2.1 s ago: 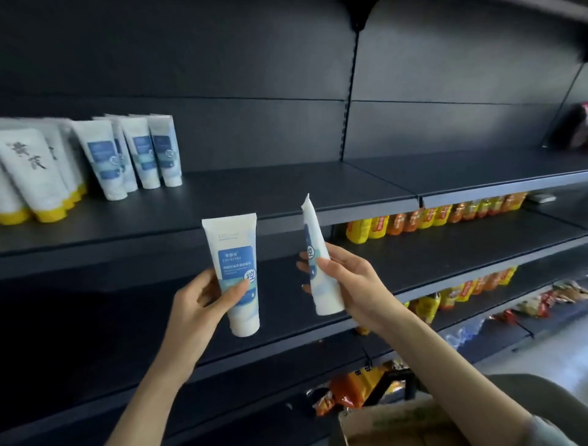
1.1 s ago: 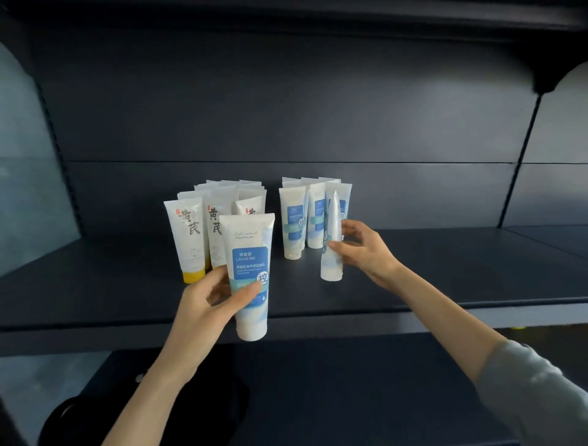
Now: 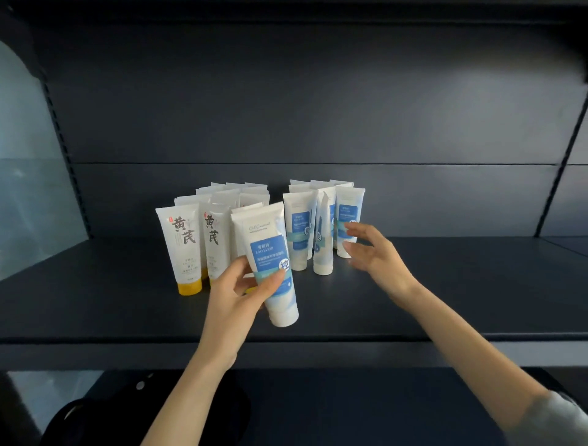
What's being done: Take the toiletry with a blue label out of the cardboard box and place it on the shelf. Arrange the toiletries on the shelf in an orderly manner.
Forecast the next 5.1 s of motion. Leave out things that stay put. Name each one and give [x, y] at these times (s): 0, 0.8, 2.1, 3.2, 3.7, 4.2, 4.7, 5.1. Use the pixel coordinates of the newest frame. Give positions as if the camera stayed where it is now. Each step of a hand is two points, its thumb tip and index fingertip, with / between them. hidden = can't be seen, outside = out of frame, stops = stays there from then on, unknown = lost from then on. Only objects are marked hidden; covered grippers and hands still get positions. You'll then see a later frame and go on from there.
white tube with blue label: [271, 264] [314, 248] [352, 229] [344, 247] stops
left hand: [284, 274]/[277, 257] [329, 269]/[313, 246] [180, 310]/[176, 267] [158, 125]/[161, 119] [187, 146]/[192, 148] [214, 182]/[220, 178] [210, 184]/[211, 186] [207, 182]/[209, 183]
right hand: [345, 242]/[343, 225] [305, 286]/[322, 230] [339, 249]/[361, 238] [259, 91]/[262, 90] [221, 132]/[225, 137] [230, 184]/[232, 184] [235, 189]/[237, 189] [237, 188]/[237, 188]

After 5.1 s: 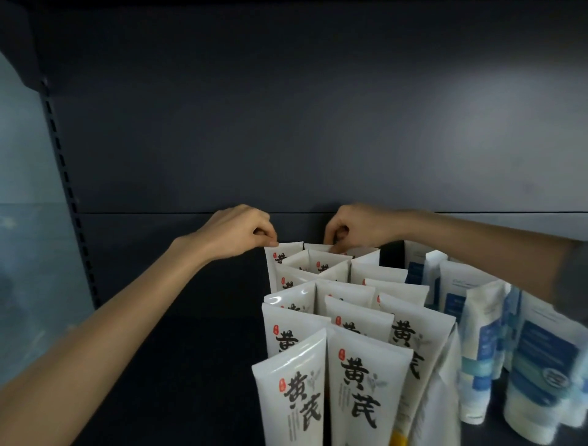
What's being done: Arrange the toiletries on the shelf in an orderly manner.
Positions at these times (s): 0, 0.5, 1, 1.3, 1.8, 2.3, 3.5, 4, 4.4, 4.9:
white tube with yellow cap: [295, 260] [295, 260] [295, 260] [295, 260] [290, 260] [279, 260] [268, 273] [268, 273] [272, 264] [273, 266]
left hand: [278, 240]/[278, 241] [283, 245]/[280, 246] [282, 242]/[282, 243] [286, 244]/[283, 244] [297, 257]/[288, 259] [282, 251]/[279, 252] [322, 257]/[319, 259] [321, 256]/[317, 257] [298, 252]/[296, 249] [284, 258]/[284, 257]
right hand: [326, 251]/[323, 248] [360, 246]/[363, 251] [368, 243]/[371, 247] [366, 241]/[371, 245] [328, 257]/[332, 260] [327, 254]/[331, 256] [372, 257]/[383, 256] [374, 256]/[387, 254] [354, 233]/[359, 236] [327, 243]/[328, 245]

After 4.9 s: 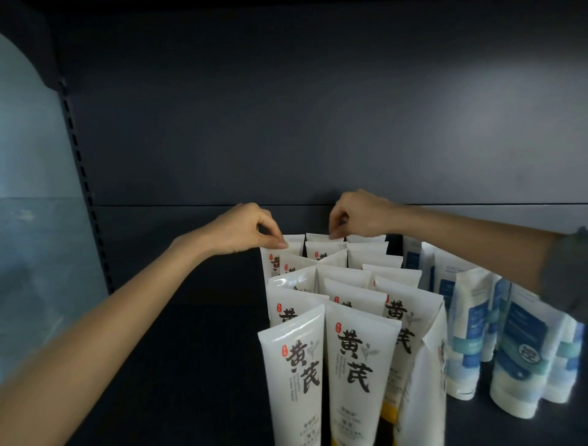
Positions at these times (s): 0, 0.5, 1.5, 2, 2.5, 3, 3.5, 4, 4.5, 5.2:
white tube with yellow cap: [294, 280] [294, 280] [294, 280] [294, 280] [294, 280] [294, 280] [294, 280] [294, 280] [302, 279] [276, 275]
white tube with yellow cap: [344, 275] [344, 275] [344, 275] [344, 275] [344, 275] [344, 275] [344, 275] [344, 275] [340, 274] [325, 271]
white tube with yellow cap: [294, 262] [294, 262] [284, 262] [284, 263] [280, 266] [280, 266] [284, 262] stops
white tube with yellow cap: [277, 255] [276, 250] [288, 246] [288, 246] [288, 246] [288, 246] [288, 246] [288, 246] hidden hidden
left hand: [287, 247]/[287, 246] [289, 239]/[288, 237] [280, 258]/[274, 256] [283, 260]/[277, 257] [319, 256]/[314, 256] [316, 258]/[311, 255] [280, 258]/[277, 257] [279, 251]/[276, 249] [303, 282]/[288, 281] [278, 264]/[270, 266]
right hand: [328, 234]/[329, 236] [323, 223]/[323, 224] [327, 254]/[338, 256] [348, 243]/[351, 244] [381, 257]/[390, 259] [384, 257]/[390, 261] [376, 246]/[383, 246] [376, 240]/[386, 241] [341, 271]/[344, 275] [325, 265]/[330, 268]

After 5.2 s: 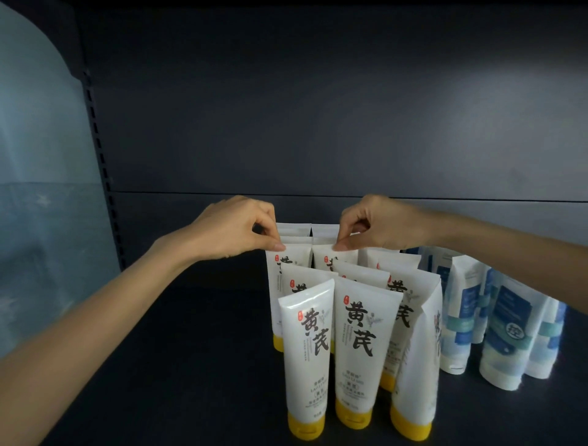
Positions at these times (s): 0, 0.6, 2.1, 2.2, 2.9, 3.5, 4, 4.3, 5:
white tube with yellow cap: [298, 280] [298, 280] [298, 280] [298, 280] [298, 280] [298, 280] [298, 280] [295, 281] [280, 286]
white tube with yellow cap: [361, 273] [361, 273] [361, 273] [361, 273] [361, 273] [361, 273] [361, 273] [352, 272] [345, 270]
white tube with yellow cap: [287, 257] [285, 260] [278, 274] stops
left hand: [289, 247]/[281, 249] [295, 254]/[290, 255] [331, 254]/[326, 256] [331, 254]/[325, 256] [281, 234]/[279, 234] [283, 234]/[285, 233] [300, 253]/[305, 249] [294, 272]/[296, 266] [279, 264]/[281, 261]
right hand: [332, 249]/[337, 251] [336, 253]/[341, 256] [395, 259]/[403, 263] [396, 259]/[402, 263] [375, 232]/[373, 232] [364, 227]/[362, 227] [369, 274]/[360, 276] [357, 267]/[356, 272] [353, 266]/[349, 266]

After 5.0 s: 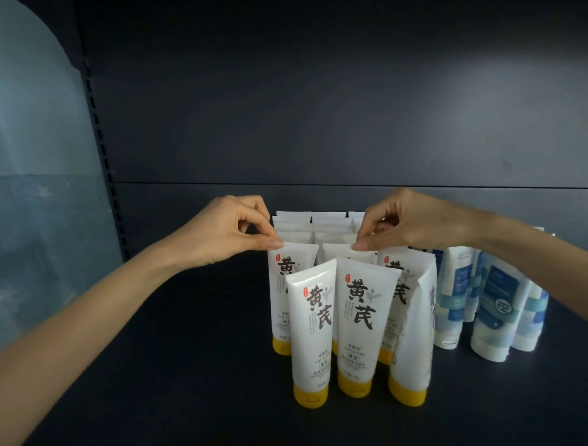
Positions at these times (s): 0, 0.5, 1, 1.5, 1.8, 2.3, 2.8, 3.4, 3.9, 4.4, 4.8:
white tube with yellow cap: [311, 333] [311, 333] [311, 333] [311, 333] [311, 333] [311, 333] [311, 333] [311, 333] [309, 334] [295, 315] [294, 317]
white tube with yellow cap: [286, 253] [286, 253] [286, 253] [286, 253] [286, 253] [300, 236] [306, 238] hidden hidden hidden hidden
left hand: [284, 246]/[286, 244] [291, 251]/[289, 249] [296, 248]/[294, 251] [294, 244]/[296, 245] [285, 230]/[288, 226] [292, 236]/[292, 237] [297, 238]/[298, 235] [324, 257]/[308, 267] [311, 282]/[285, 281] [292, 263]/[279, 264] [293, 267]/[289, 256]
right hand: [355, 246]/[351, 248] [395, 239]/[395, 248] [393, 245]/[400, 252] [407, 250]/[399, 254] [389, 227]/[391, 232] [388, 235]/[401, 240] [395, 236]/[403, 240] [379, 237]/[370, 248] [362, 270]/[385, 271] [360, 267]/[374, 265] [366, 265]/[373, 265]

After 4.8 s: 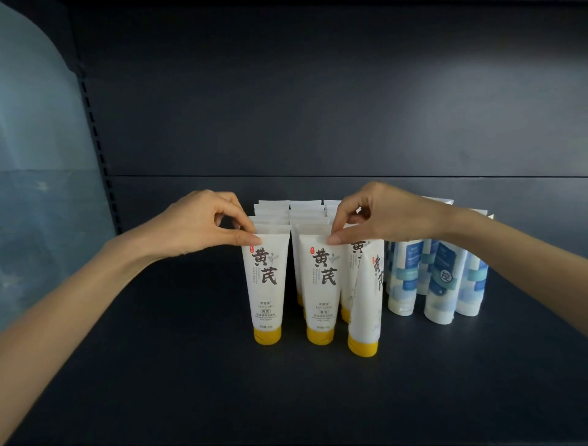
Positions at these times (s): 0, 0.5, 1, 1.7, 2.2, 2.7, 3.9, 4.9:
white tube with yellow cap: [271, 228] hidden hidden hidden hidden hidden [280, 228] [260, 235]
white tube with yellow cap: [313, 229] [313, 229] [313, 229] [313, 229] [319, 229] [319, 229] [311, 229] [301, 239]
white tube with yellow cap: [354, 252] [354, 252] [354, 252] [354, 252] [359, 230] [359, 229] [364, 232] [364, 232]
left hand: [261, 241]/[261, 234] [313, 241]/[309, 239] [309, 239]/[305, 240] [292, 219]/[293, 216] [305, 227]/[302, 226] [303, 228]/[299, 227] [272, 230]/[272, 230] [381, 179]/[374, 184]
right hand: [322, 239]/[330, 241] [383, 238]/[373, 241] [383, 238]/[383, 240] [366, 223]/[369, 227] [365, 229]/[376, 234] [366, 230]/[372, 235] [312, 230]/[319, 232] [433, 186]/[431, 187]

